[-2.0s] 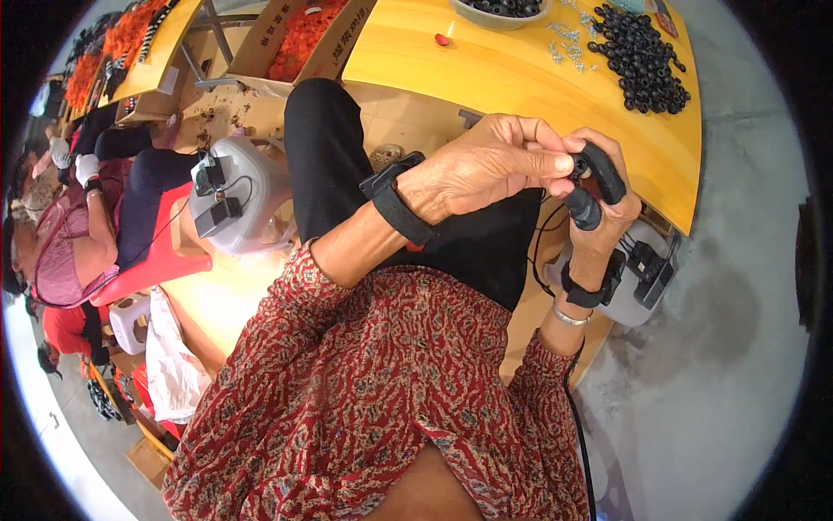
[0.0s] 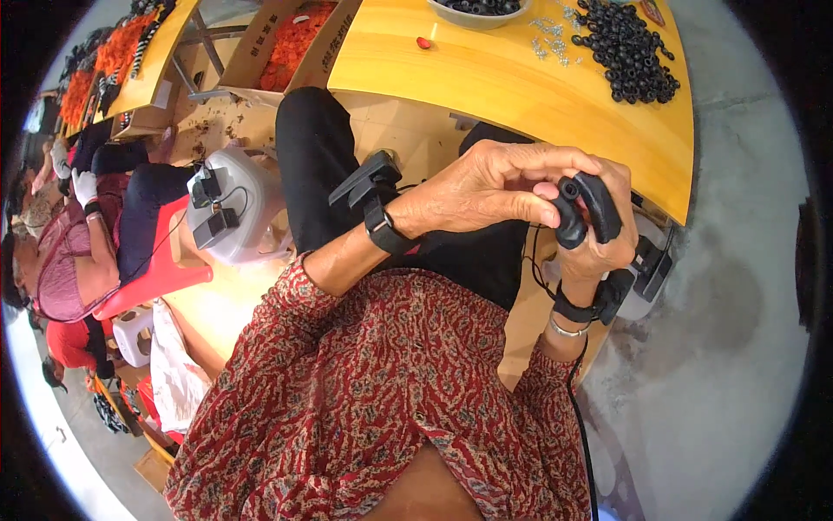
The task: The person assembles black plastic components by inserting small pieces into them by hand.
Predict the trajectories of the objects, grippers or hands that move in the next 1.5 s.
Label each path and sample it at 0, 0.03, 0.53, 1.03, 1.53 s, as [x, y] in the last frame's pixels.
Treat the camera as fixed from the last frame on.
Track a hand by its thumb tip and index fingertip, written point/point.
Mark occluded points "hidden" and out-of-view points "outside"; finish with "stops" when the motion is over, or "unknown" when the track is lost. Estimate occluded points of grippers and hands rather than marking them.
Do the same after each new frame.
small black plastic ring component: [569, 189] [567, 190] [702, 215] hidden hidden
left hand: [557, 225]/[587, 167] [556, 228]/[588, 170] [525, 101]/[541, 86] [507, 81]/[521, 75] [510, 85]/[524, 78]
right hand: [541, 189]/[574, 162] [542, 192]/[575, 164] [693, 213]/[709, 203] [687, 214]/[690, 212] [671, 125]/[677, 116]

